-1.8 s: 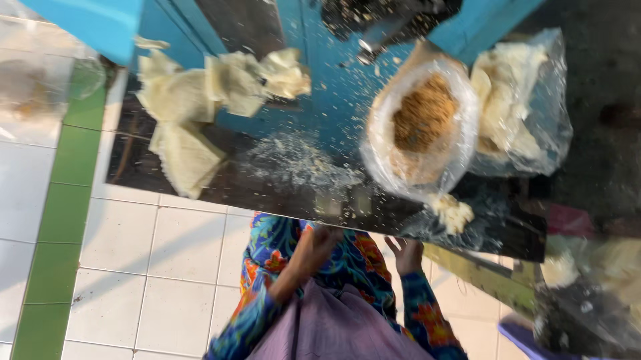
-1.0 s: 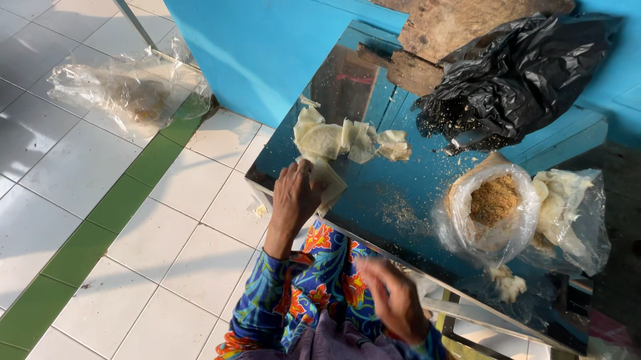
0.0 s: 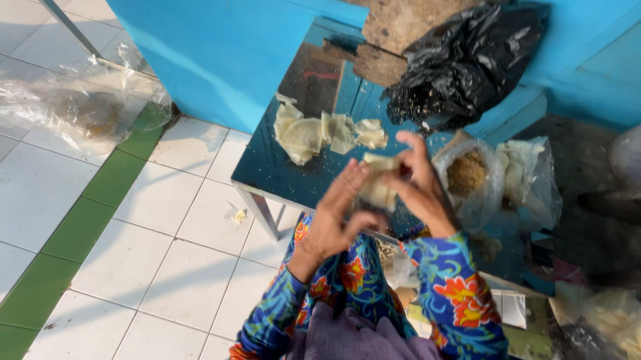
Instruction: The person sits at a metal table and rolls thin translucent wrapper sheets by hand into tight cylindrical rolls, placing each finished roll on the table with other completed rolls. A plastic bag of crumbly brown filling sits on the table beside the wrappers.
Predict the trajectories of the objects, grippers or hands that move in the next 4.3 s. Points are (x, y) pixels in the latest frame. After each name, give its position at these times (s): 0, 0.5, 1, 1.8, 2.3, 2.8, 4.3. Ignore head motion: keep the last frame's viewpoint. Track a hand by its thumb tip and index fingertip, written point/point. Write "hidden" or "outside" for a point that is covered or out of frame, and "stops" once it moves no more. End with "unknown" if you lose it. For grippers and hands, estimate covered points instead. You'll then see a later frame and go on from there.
stack of wrapper sheets: (378, 183) (367, 183) (341, 179) (307, 172) stops
small torn wrapper piece: hidden hidden (392, 181) (382, 197) (390, 204) (392, 208) (377, 196)
left hand: (361, 204)/(358, 170) (345, 173)/(363, 165) (320, 170)/(334, 163) (374, 184)/(379, 181) (385, 200)/(385, 186) (377, 187)/(380, 203) (359, 187)/(361, 191)
right hand: (383, 174)/(399, 133) (384, 194)/(401, 157) (396, 171)/(401, 149) (397, 197)/(401, 164) (408, 203)/(407, 178) (411, 198)/(410, 175) (388, 177)/(386, 164)

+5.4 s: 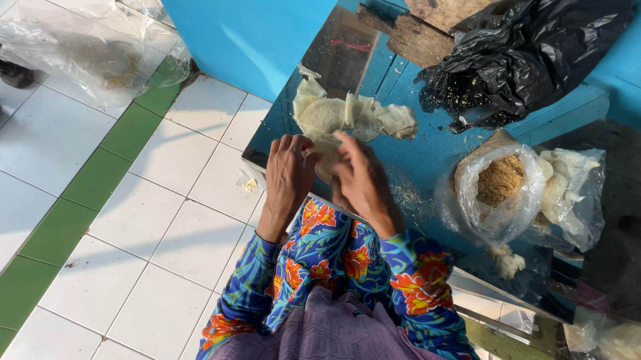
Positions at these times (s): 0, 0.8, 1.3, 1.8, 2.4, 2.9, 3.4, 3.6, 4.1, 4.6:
thin translucent wrapper sheet: hidden (402, 191) (409, 202) (407, 202) (394, 211) (389, 208) (369, 216) (340, 213) (342, 208) (448, 349)
clear plastic bag of wrapper sheets: (611, 339) (611, 339) (611, 339) (611, 339) (611, 339) (611, 339) (611, 339) (611, 339) (600, 346) (580, 341)
left hand: (317, 155)/(310, 145) (388, 184)/(385, 179) (405, 220)/(402, 202) (399, 221)/(404, 210) (388, 224)/(388, 215) (385, 230)/(387, 223) (358, 222)/(357, 222) (329, 217)/(326, 217) (333, 214)/(332, 211) (449, 338)/(466, 333)
right hand: (338, 165)/(340, 132) (417, 198)/(430, 171) (417, 216)/(432, 191) (406, 227)/(433, 198) (407, 224)/(426, 201) (401, 227)/(423, 208) (420, 260)/(455, 234) (564, 322)/outside (559, 319)/(626, 333) (593, 345)/(611, 339)

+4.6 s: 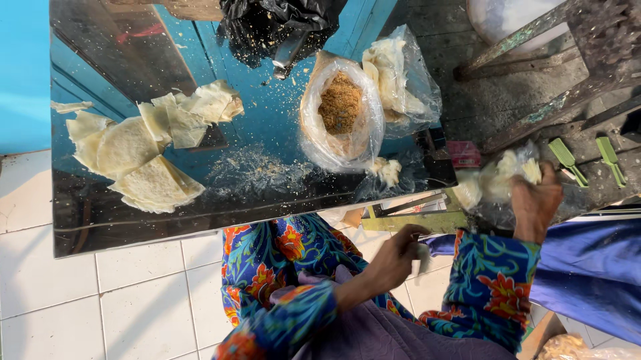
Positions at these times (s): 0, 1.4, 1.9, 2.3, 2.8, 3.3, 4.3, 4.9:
thin translucent wrapper sheet: (421, 256) (167, 165) (290, 196) (279, 202) (277, 192) (296, 177) (269, 166) (277, 163)
clear plastic bag of wrapper sheets: (506, 180) (107, 50) stops
thin translucent wrapper sheet: hidden hidden hidden hidden hidden (201, 173) (127, 146) (127, 146)
left hand: (416, 246)/(426, 232) (161, 158)/(173, 143) (258, 181)/(269, 174) (270, 186)/(270, 176) (253, 198)/(248, 192) (156, 170)/(154, 172) (282, 188)/(261, 165) (259, 159)/(258, 155)
right hand: (516, 171)/(525, 157) (187, 106)/(165, 55) (302, 180)/(297, 167) (290, 195)/(290, 171) (295, 183)/(299, 161) (323, 166)/(324, 140) (282, 162)/(266, 128) (301, 151)/(297, 105)

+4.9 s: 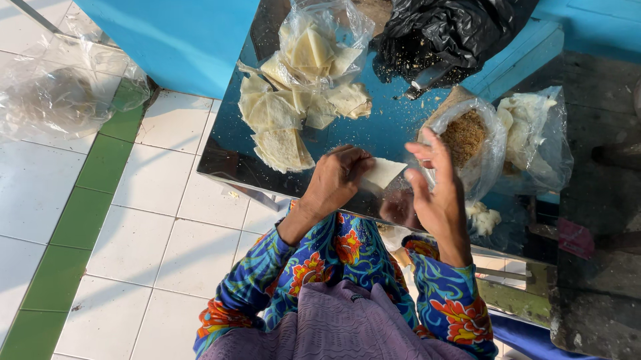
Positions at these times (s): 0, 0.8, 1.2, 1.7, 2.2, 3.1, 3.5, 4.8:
thin translucent wrapper sheet: (383, 173) (378, 197) (378, 198) (372, 197) (374, 198) (370, 194) (369, 197) (373, 193)
left hand: (370, 164)/(370, 160) (352, 217)/(366, 198) (349, 220)/(367, 202) (351, 220)/(362, 202) (355, 216)/(359, 204) (354, 215)/(359, 202) (356, 213)/(357, 202) (362, 219)/(369, 198)
right hand: (410, 171)/(427, 129) (481, 248)/(467, 215) (433, 228)/(408, 203) (376, 210)/(388, 190) (447, 154)/(445, 130) (377, 206)/(371, 188) (377, 211)/(380, 192) (383, 200)/(384, 163)

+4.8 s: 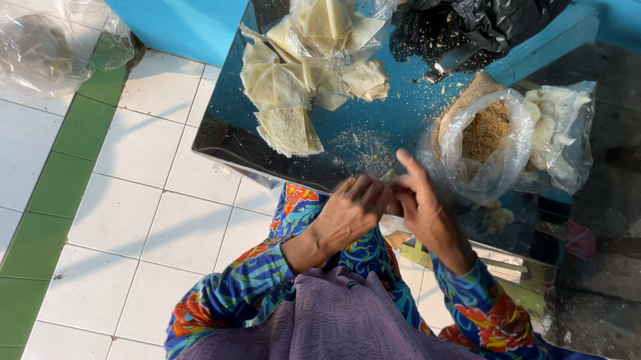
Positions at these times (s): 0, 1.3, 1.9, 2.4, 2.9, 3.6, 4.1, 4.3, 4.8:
thin translucent wrapper sheet: (389, 182) (391, 179) (386, 172) (382, 166) (399, 126) stops
thin translucent wrapper sheet: hidden hidden hidden hidden hidden (295, 110) (357, 135) (361, 149) (385, 164)
left hand: (373, 209)/(383, 187) (376, 189)/(377, 177) (379, 201)/(389, 174) (304, 140)/(309, 113) (283, 112)/(281, 108) (290, 126)/(272, 92) (329, 142)/(327, 130) (352, 153)/(350, 138) (382, 180)/(383, 171)
right hand: (398, 190)/(405, 150) (395, 184)/(407, 143) (401, 207)/(400, 175) (393, 177)/(406, 136) (355, 156)/(356, 115) (299, 132)/(304, 93) (370, 141)/(386, 104) (383, 162)/(421, 125) (390, 184)/(430, 144)

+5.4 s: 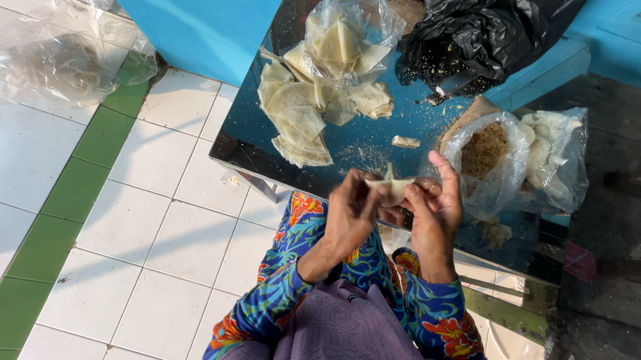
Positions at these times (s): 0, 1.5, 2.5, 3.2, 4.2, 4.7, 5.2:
thin translucent wrapper sheet: (393, 190) (392, 183) (391, 192) (389, 193) (392, 209) stops
thin translucent wrapper sheet: (379, 189) (329, 155) stops
left hand: (379, 187)/(373, 186) (387, 193)/(392, 192) (386, 195)/(383, 194) (370, 212)/(379, 189) (360, 222)/(378, 210) (362, 225)/(376, 211) (364, 227)/(375, 213)
right hand: (411, 189)/(434, 157) (400, 199)/(430, 168) (400, 199)/(424, 173) (410, 214)/(417, 187) (432, 230)/(412, 202) (420, 218)/(399, 196) (476, 202)/(481, 176)

